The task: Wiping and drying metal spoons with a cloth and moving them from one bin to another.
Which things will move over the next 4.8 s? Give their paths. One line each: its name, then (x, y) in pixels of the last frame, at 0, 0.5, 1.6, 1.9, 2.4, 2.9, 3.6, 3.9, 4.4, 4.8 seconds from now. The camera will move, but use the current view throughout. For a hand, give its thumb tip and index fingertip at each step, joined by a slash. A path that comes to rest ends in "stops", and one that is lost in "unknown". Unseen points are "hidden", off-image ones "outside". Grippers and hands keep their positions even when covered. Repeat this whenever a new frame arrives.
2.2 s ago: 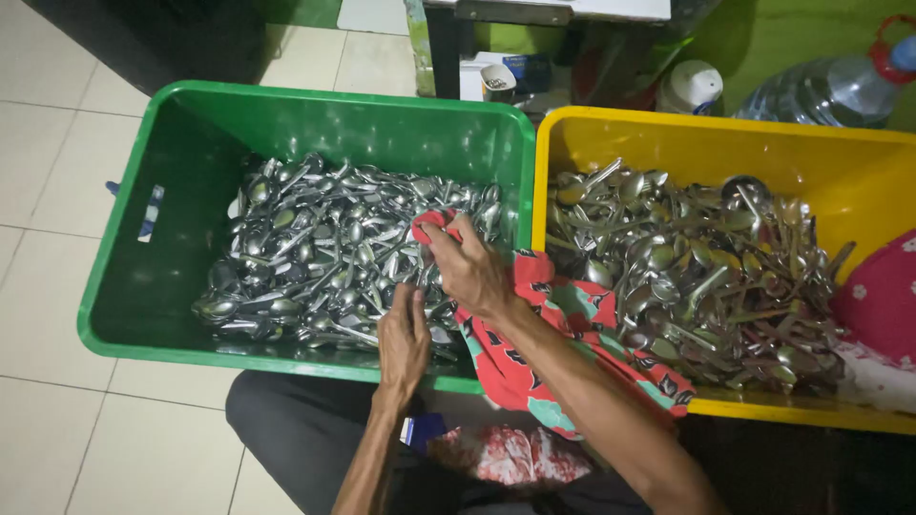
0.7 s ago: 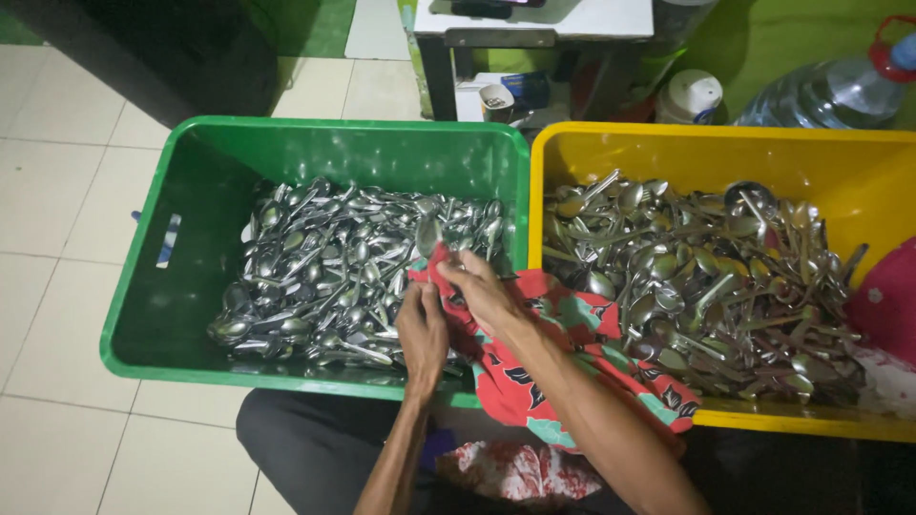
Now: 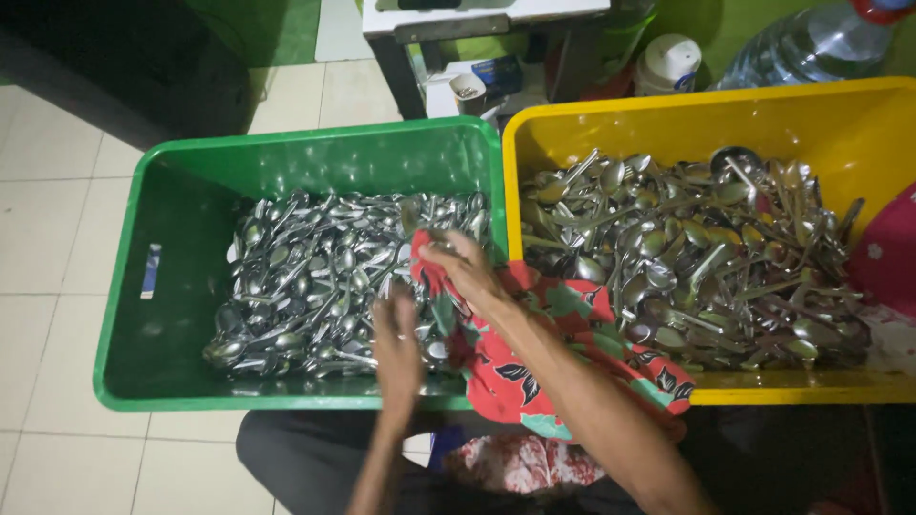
bunch of metal spoons: (412, 229) (370, 269) (352, 258) (401, 298) (392, 308) (412, 284) (383, 284) (389, 292) (357, 289) (398, 295)
left hand: (413, 300)/(394, 296) (331, 236)/(370, 242) (347, 273)/(369, 272) (397, 310)/(420, 324) (399, 323)/(409, 318) (404, 312)/(403, 300) (361, 276)/(378, 259) (354, 268)/(385, 266) (366, 286)/(380, 277) (404, 323)/(418, 321)
right hand: (417, 252)/(423, 238) (405, 299)/(408, 310) (425, 278)/(419, 278) (404, 289)/(409, 288) (392, 299)/(388, 297) (403, 276)/(429, 296) (401, 320)/(396, 306) (403, 320)/(410, 329) (402, 310)/(409, 324) (399, 282)/(396, 276)

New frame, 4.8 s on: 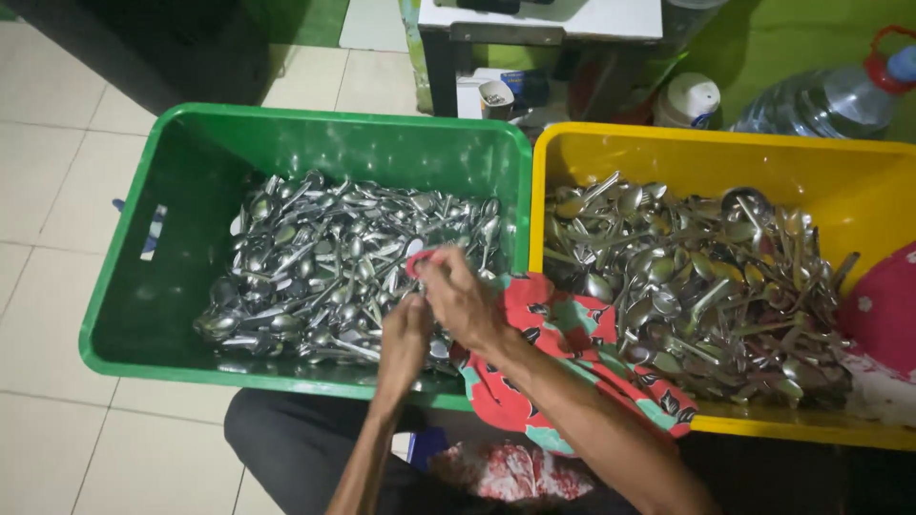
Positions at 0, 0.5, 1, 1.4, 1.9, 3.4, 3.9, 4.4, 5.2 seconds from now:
bunch of metal spoons: hidden hidden hidden (365, 249) (365, 253) (435, 275) (430, 282) (431, 285) (437, 295)
left hand: (423, 313)/(436, 312) (395, 291)/(397, 284) (419, 258)/(417, 245) (382, 259)/(385, 259) (377, 271)/(370, 271) (423, 294)/(438, 309) (416, 299)/(427, 306) (436, 312)/(441, 320) (397, 254)/(416, 238)
right hand: (427, 271)/(425, 265) (435, 298)/(434, 281) (450, 320)/(454, 320) (441, 323)/(439, 319) (436, 291)/(432, 286) (455, 247)/(456, 243) (445, 254)/(441, 246) (430, 265)/(429, 245) (434, 278)/(442, 271)

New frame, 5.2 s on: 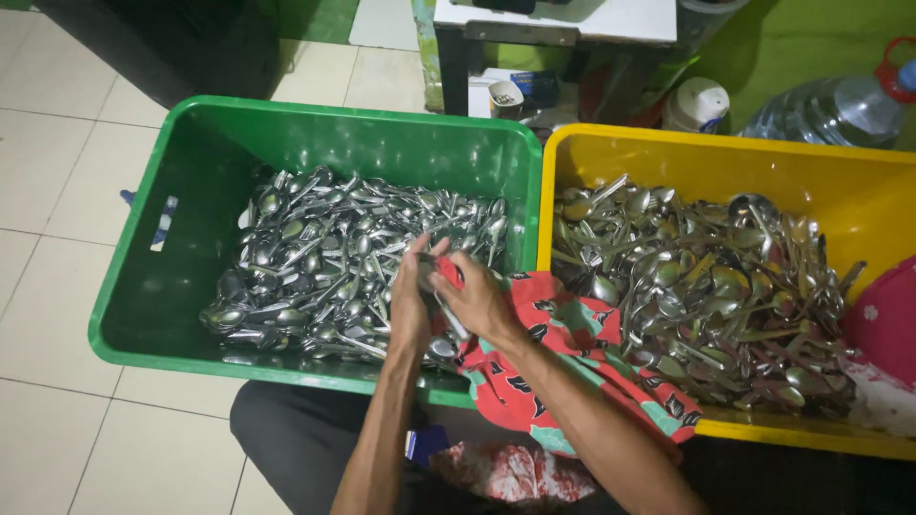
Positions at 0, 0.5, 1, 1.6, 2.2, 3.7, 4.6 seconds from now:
bunch of metal spoons: (441, 298) (407, 279) (404, 289) (443, 224) (391, 271) (425, 298) hidden
left hand: (403, 255)/(421, 241) (383, 265)/(404, 257) (372, 264)/(400, 260) (420, 277)/(433, 269) (359, 249)/(387, 238) (408, 267)/(429, 256) (411, 185)/(435, 171)
right hand: (438, 280)/(446, 274) (415, 311)/(414, 306) (427, 303)/(418, 303) (443, 266)/(441, 279) (423, 315)/(420, 323) (427, 282)/(433, 275) (428, 359)/(421, 343)

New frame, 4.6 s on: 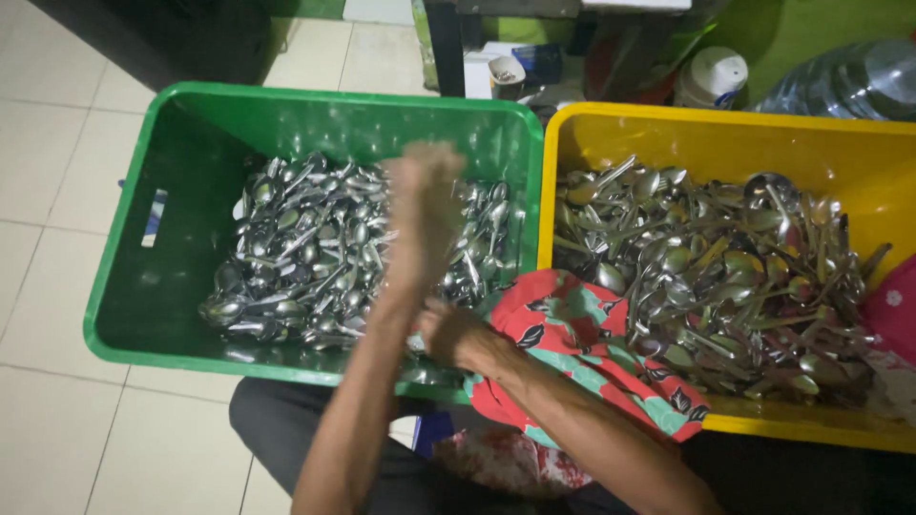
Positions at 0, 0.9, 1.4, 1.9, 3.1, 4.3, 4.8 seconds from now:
red floral cloth: (572, 358) (571, 365) (572, 360) (566, 349) (551, 349) (557, 355) (558, 353)
left hand: (401, 163)/(430, 145) (414, 192)/(420, 187) (383, 165)/(390, 137) (393, 268)/(397, 272) (395, 269)/(397, 266) (408, 251)/(426, 252) (414, 279)/(426, 275)
right hand: (428, 338)/(422, 322) (437, 323)/(418, 310) (422, 320)/(424, 319) (433, 267)/(429, 259) (424, 291)/(432, 292) (432, 279)/(440, 282) (436, 263)/(435, 253)

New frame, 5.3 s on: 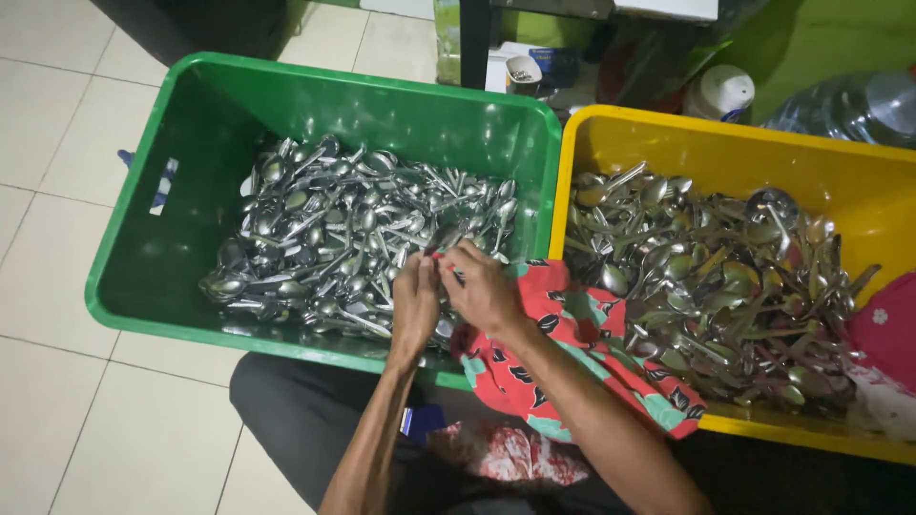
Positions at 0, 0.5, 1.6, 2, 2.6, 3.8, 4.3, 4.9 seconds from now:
bunch of metal spoons: (439, 246) (424, 268) (436, 283) (392, 258) (432, 207) hidden hidden hidden
bunch of metal spoons: hidden hidden hidden hidden hidden (359, 181) (405, 243) (437, 263)
left hand: (423, 261)/(446, 265) (418, 271)/(433, 277) (423, 241)/(440, 247) (369, 219)/(394, 212) (421, 197)/(443, 203) (383, 208)/(373, 189) (391, 276)/(398, 282) (423, 278)/(434, 297)
right hand: (440, 272)/(445, 272) (445, 264)/(439, 241) (445, 265)/(457, 271) (422, 297)/(417, 301) (428, 328)/(431, 333) (440, 333)/(446, 345) (460, 259)/(453, 245) (460, 247)/(460, 245)

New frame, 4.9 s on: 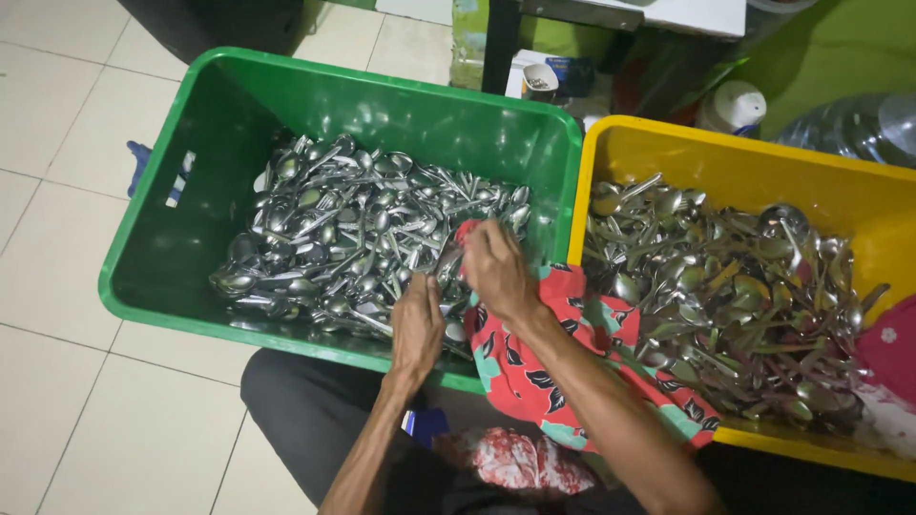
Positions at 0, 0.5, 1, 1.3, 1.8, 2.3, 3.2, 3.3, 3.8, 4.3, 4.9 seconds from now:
red floral cloth: (565, 358) (574, 357) (558, 355) (566, 357) (574, 358) (575, 355) (571, 363) (581, 365) (578, 358) (585, 362) (577, 367)
bunch of metal spoons: (445, 266) (436, 275) (464, 248) (470, 247) (433, 266) (411, 251) (406, 263) (425, 270) (454, 272) (448, 267) (441, 261)
left hand: (430, 280)/(441, 300) (437, 285)/(443, 307) (451, 283)/(463, 305) (449, 274)/(460, 308) (397, 217)/(418, 210) (376, 212)/(386, 198) (365, 218)/(391, 205) (396, 227)/(427, 217) (439, 255)/(443, 252) (426, 241)/(459, 227) (422, 232)/(431, 224)
right hand: (468, 250)/(467, 249) (451, 252)/(455, 248) (465, 243)/(458, 242) (457, 245)/(468, 270) (460, 256)/(448, 252) (443, 295)/(441, 298) (459, 277)/(449, 265) (453, 279)/(441, 260) (458, 250)/(465, 242) (452, 260)/(444, 250) (449, 282)/(449, 266)

